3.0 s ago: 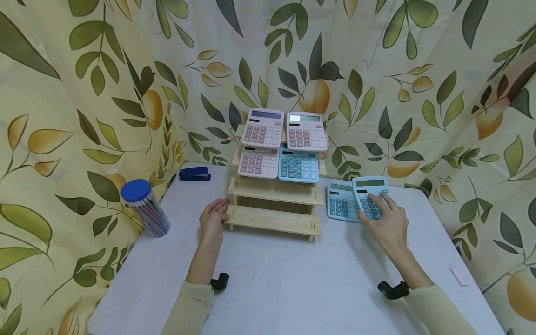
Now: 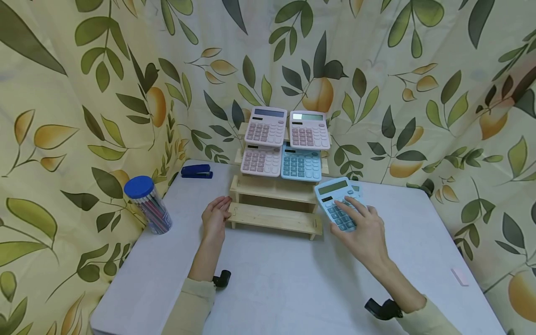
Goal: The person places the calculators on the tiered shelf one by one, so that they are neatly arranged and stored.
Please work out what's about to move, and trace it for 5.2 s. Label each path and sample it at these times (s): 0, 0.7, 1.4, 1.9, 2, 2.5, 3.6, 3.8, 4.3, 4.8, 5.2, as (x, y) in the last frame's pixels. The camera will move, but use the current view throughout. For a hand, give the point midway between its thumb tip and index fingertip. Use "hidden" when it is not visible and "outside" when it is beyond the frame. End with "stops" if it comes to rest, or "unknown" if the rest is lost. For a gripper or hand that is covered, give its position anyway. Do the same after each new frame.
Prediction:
light blue calculator: (341, 205) (331, 206) (320, 205) (308, 203) (306, 203) (297, 201) (277, 192) (275, 191) (270, 191) (264, 190) (259, 189)
right hand: (343, 213) (333, 214) (323, 213) (310, 210) (307, 210) (299, 207) (280, 197) (276, 195) (270, 193) (263, 199) (260, 203)

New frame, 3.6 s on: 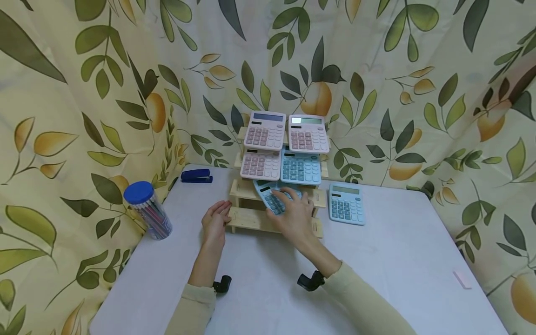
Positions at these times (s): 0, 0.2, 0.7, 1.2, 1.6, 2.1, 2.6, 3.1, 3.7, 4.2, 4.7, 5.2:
light blue calculator: (277, 195) (274, 195) (270, 195) (264, 194) (258, 193) stops
right hand: (279, 200) (276, 199) (270, 197) (263, 203) (260, 207) (269, 209) (293, 208) (319, 203) (347, 198) (352, 201) (347, 203) (344, 202)

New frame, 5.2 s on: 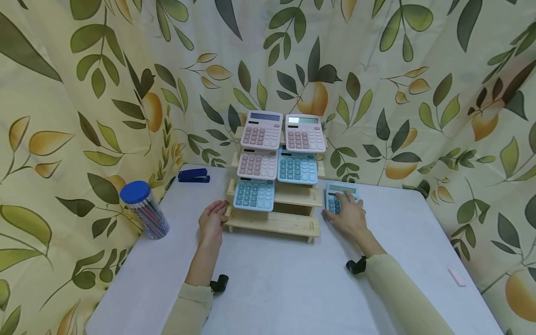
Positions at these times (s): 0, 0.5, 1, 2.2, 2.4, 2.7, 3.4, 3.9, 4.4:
light blue calculator: (343, 201) (342, 201) (342, 201) (347, 198) (348, 197) (350, 196) (353, 196) (351, 199) (344, 203)
right hand: (341, 202) (340, 201) (341, 201) (346, 199) (347, 199) (348, 198) (351, 198) (349, 202) (343, 207)

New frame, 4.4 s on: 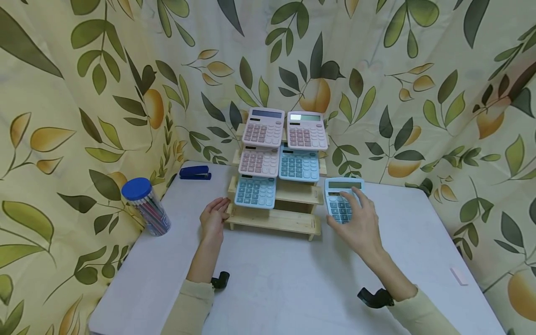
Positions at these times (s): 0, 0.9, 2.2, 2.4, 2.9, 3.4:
light blue calculator: (346, 202) (328, 206) (299, 204) (298, 203) (298, 199) hidden
right hand: (344, 205) (327, 210) (300, 208) (298, 206) (295, 199) unknown

